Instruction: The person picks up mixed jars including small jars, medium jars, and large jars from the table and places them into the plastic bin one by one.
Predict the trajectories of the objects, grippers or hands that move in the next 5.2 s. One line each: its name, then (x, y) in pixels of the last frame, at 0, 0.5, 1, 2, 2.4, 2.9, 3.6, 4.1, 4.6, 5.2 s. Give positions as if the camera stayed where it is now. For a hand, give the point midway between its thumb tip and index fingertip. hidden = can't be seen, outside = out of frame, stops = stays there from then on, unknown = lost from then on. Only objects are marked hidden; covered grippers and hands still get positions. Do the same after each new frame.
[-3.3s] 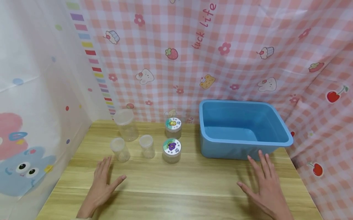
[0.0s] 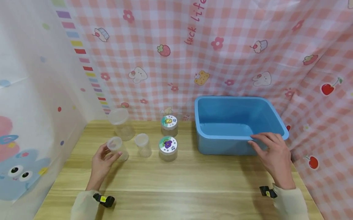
slim clear plastic jar: (118, 149) (119, 146) (119, 142) (120, 129) (126, 124) (133, 120) (145, 117) (157, 115) (170, 112) (185, 109)
left hand: (119, 145) (120, 143) (120, 137) (122, 125) (127, 121) (134, 116) (145, 113) (157, 111) (170, 108) (184, 104)

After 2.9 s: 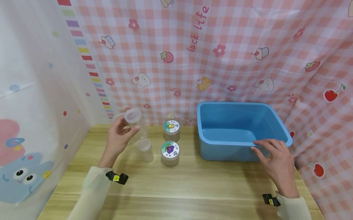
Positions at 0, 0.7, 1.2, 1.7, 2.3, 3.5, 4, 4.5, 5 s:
slim clear plastic jar: (136, 124) (147, 121) (159, 120) (173, 116) (187, 114) (211, 120) (234, 136) stops
left hand: (137, 120) (148, 117) (160, 115) (172, 112) (186, 109) (203, 106) (197, 107) (189, 108) (184, 114)

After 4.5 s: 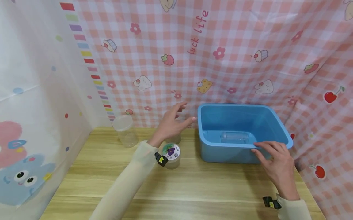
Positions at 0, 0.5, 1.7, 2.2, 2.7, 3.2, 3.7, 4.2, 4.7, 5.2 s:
left hand: (190, 110) (184, 116) (161, 126) (150, 131) (146, 137) (147, 142) (148, 146) (149, 148) (147, 144) (147, 140)

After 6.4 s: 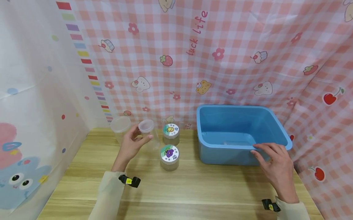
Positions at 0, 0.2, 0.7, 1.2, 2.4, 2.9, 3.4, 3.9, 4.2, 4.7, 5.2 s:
slim clear plastic jar: (149, 135) (153, 134) (162, 131) (173, 127) (205, 120) (225, 143) (225, 143) (225, 143) (225, 143) hidden hidden
left hand: (150, 129) (154, 128) (162, 125) (173, 120) (203, 111) (196, 110) (190, 112) (176, 113) (165, 111) (155, 109) (141, 109)

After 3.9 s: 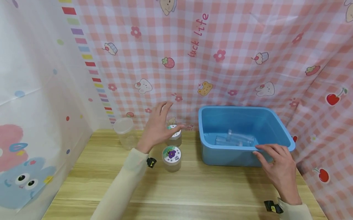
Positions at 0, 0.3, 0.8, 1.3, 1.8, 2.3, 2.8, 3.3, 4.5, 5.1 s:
large clear plastic jar: (126, 133) (126, 133) (126, 133) (126, 133) (126, 133) (126, 133) (126, 133) (126, 134) (130, 137) (134, 138)
left hand: (178, 115) (167, 112) (157, 111) (144, 110) (134, 112) (125, 117) (123, 124) (127, 128) (130, 130) (134, 131)

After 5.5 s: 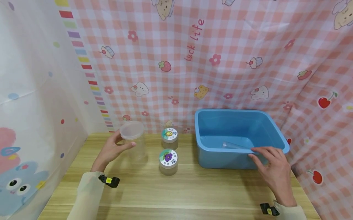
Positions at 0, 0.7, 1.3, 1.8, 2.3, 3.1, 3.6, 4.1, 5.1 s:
large clear plastic jar: (135, 141) (141, 138) (149, 134) (155, 131) (163, 129) (178, 123) (187, 120) (198, 118) (213, 132)
left hand: (134, 134) (140, 132) (148, 126) (154, 124) (162, 122) (177, 116) (186, 111) (195, 107) (201, 110)

